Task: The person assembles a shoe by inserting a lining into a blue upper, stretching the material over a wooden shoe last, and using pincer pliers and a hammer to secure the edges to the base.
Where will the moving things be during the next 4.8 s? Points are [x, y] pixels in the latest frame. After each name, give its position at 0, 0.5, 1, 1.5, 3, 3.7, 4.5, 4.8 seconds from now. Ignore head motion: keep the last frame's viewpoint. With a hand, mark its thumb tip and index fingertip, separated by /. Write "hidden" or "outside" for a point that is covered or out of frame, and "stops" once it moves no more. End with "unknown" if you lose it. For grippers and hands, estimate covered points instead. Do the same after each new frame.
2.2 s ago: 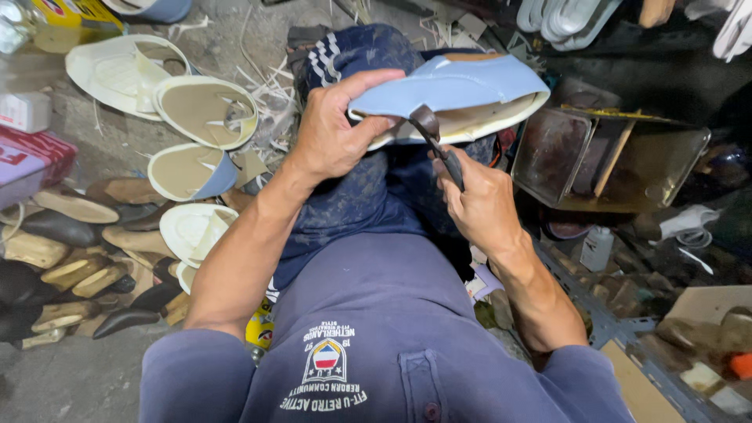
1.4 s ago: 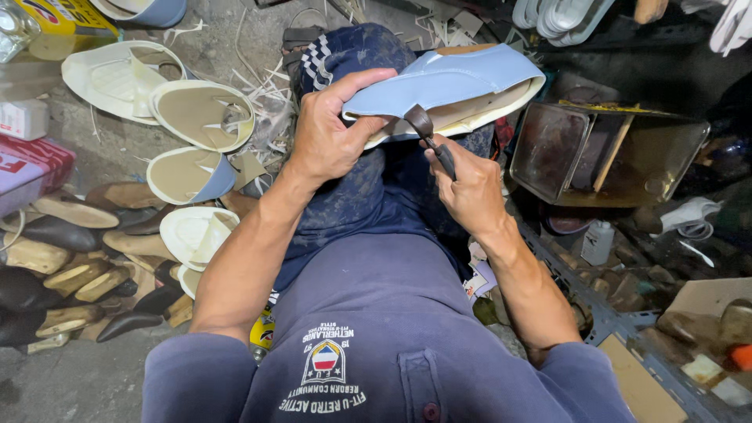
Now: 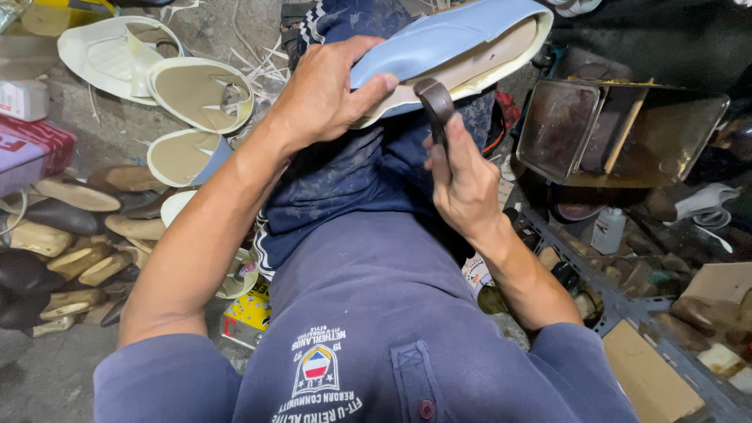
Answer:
light blue shoe upper on wooden last: [452, 56] [448, 48] [452, 111] [430, 111] [400, 103] [386, 96] stops
metal pincer pliers with dark handles: [441, 118] [422, 106] [669, 74] [512, 146] [521, 134] stops
left hand: [389, 81]/[391, 50] [381, 86]/[389, 49] [381, 131]/[329, 76] [432, 164]/[389, 85] [351, 87]/[420, 71] [352, 62]/[405, 34] [352, 57]/[403, 28] [356, 54]/[415, 32]
right hand: [439, 150]/[455, 122] [431, 139]/[427, 100] [550, 122]/[590, 102] [468, 149]/[477, 148] [488, 129]/[490, 134] stops

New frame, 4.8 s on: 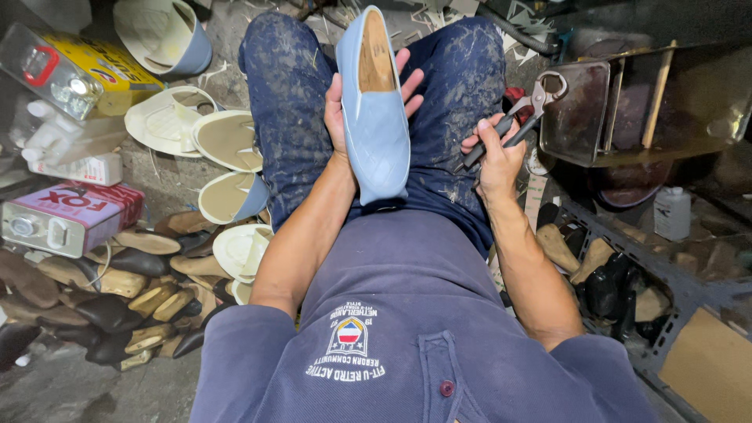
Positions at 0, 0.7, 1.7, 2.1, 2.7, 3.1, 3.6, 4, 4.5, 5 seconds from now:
light blue shoe upper on wooden last: [374, 108] [377, 123] [392, 106] [405, 100] [384, 76] [382, 71] [408, 91] [392, 65] [396, 54] [386, 38]
metal pincer pliers with dark handles: [519, 118] [520, 116] [475, 19] [482, 13] [498, 60] [415, 172] [448, 200] [423, 148] [429, 152] [410, 125]
left hand: [337, 78]/[391, 50] [342, 91]/[394, 57] [356, 101]/[350, 94] [430, 50]/[410, 33] [398, 81]/[380, 29] [381, 92]/[357, 37] [404, 154]/[394, 104] [391, 109]/[383, 62] [395, 105]/[378, 55] [378, 84]/[359, 30]
right hand: [483, 122]/[488, 125] [483, 120]/[484, 124] [412, 71]/[441, 57] [433, 68]/[447, 55] [453, 111]/[455, 91] [409, 207]/[378, 184] [450, 230]/[411, 217] [413, 180]/[409, 159] [425, 184]/[401, 177] [403, 156]/[400, 140]

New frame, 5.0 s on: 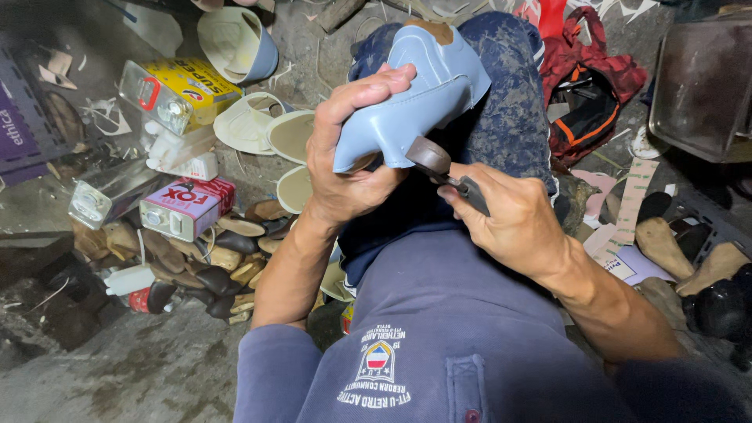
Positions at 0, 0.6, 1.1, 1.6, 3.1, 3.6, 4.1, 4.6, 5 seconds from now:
light blue shoe upper on wooden last: [414, 96] [399, 119] [376, 92] [445, 130] [441, 126] [433, 121] [415, 140] [417, 162] [416, 129]
metal pincer pliers with dark handles: [449, 176] [433, 193] [524, 227] [524, 227] [524, 227] [524, 227] [524, 227] [510, 232] [560, 216]
left hand: [409, 142]/[382, 97] [381, 167]/[364, 127] [384, 92]/[318, 32] [454, 74]/[447, 22] [431, 42]/[454, 15] [384, 122]/[412, 70] [381, 179]/[443, 85] [381, 205]/[455, 106] [433, 162]/[427, 92]
right hand: [448, 195]/[444, 178] [442, 194]/[435, 192] [595, 151]/[589, 111] outside [504, 128]/[518, 110] unknown

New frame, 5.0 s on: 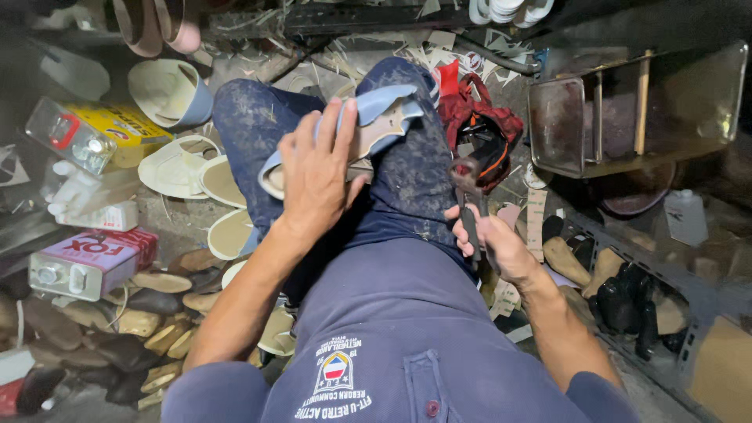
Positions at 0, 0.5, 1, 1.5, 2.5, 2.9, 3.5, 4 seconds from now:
light blue shoe upper on wooden last: [347, 139] [367, 130] [376, 151] [355, 157] [358, 163] [367, 155] [371, 122] [369, 121]
metal pincer pliers with dark handles: [470, 206] [456, 180] [447, 177] [433, 164] [442, 180] [443, 169] [428, 131] [428, 138]
left hand: [364, 172]/[352, 103] [407, 105]/[386, 100] [403, 163]/[397, 117] [389, 171]/[392, 125] [392, 172]/[403, 130] [400, 166]/[408, 120] [390, 129]/[395, 87] [390, 127]/[397, 89]
right hand: [479, 215]/[451, 212] [451, 206]/[446, 207] [448, 201]/[442, 187] [476, 171]/[463, 150] [464, 210]/[452, 172] [454, 201]/[450, 195] [437, 163]/[439, 152] [437, 161]/[438, 150]

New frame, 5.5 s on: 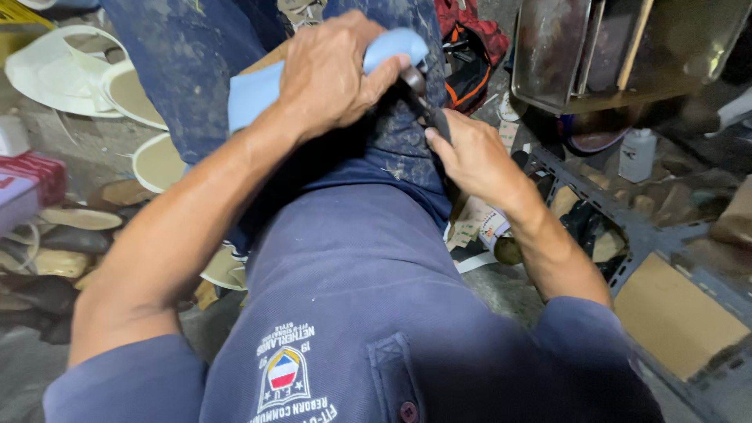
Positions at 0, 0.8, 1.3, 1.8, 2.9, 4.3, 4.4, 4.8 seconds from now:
light blue shoe upper on wooden last: [329, 76] [329, 77] [326, 63] [323, 42] [326, 31] [313, 23] [314, 22] [300, 8]
metal pincer pliers with dark handles: [425, 103] [416, 61] [419, 50] [445, 96] [455, 91] [422, 60] [421, 62] [434, 142]
left hand: [403, 57]/[380, 49] [369, 44]/[351, 42] [357, 54]/[358, 36] [271, 50]/outside [317, 75]/[331, 30] [340, 62]/outside [345, 59]/outside [344, 35]/outside
right hand: [430, 132]/[435, 134] [422, 102]/[432, 61] [419, 97]/[428, 58] [427, 118]/[423, 102] [440, 99]/[440, 86] [443, 98]/[448, 75] [453, 99]/[439, 55] [458, 172]/[452, 136]

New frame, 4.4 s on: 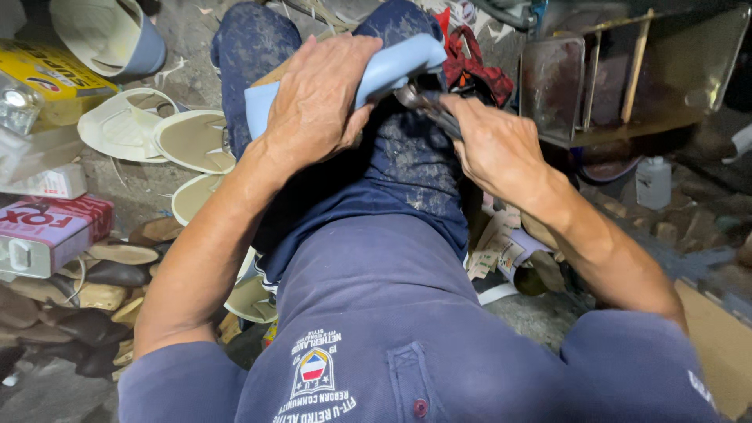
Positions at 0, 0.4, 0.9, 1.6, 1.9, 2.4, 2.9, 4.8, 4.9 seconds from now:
light blue shoe upper on wooden last: [344, 85] [333, 74] [344, 92] [346, 91] [344, 97] [342, 84] [340, 93] hidden [343, 74]
metal pincer pliers with dark handles: [432, 110] [447, 177] [434, 110] [426, 114] [431, 125] [416, 141] [430, 114] [422, 22] [420, 23]
left hand: [368, 111]/[379, 50] [368, 93]/[363, 40] [379, 106]/[376, 55] [380, 105]/[380, 55] [378, 115]/[381, 62] [369, 103]/[374, 52] [371, 119]/[377, 60] unknown
right hand: [463, 139]/[448, 104] [470, 202]/[463, 171] [458, 137]/[457, 108] [457, 135]/[448, 104] [453, 162]/[452, 134] [441, 172]/[427, 138] [441, 145]/[453, 156] [398, 22]/[409, 9] [397, 25]/[409, 8]

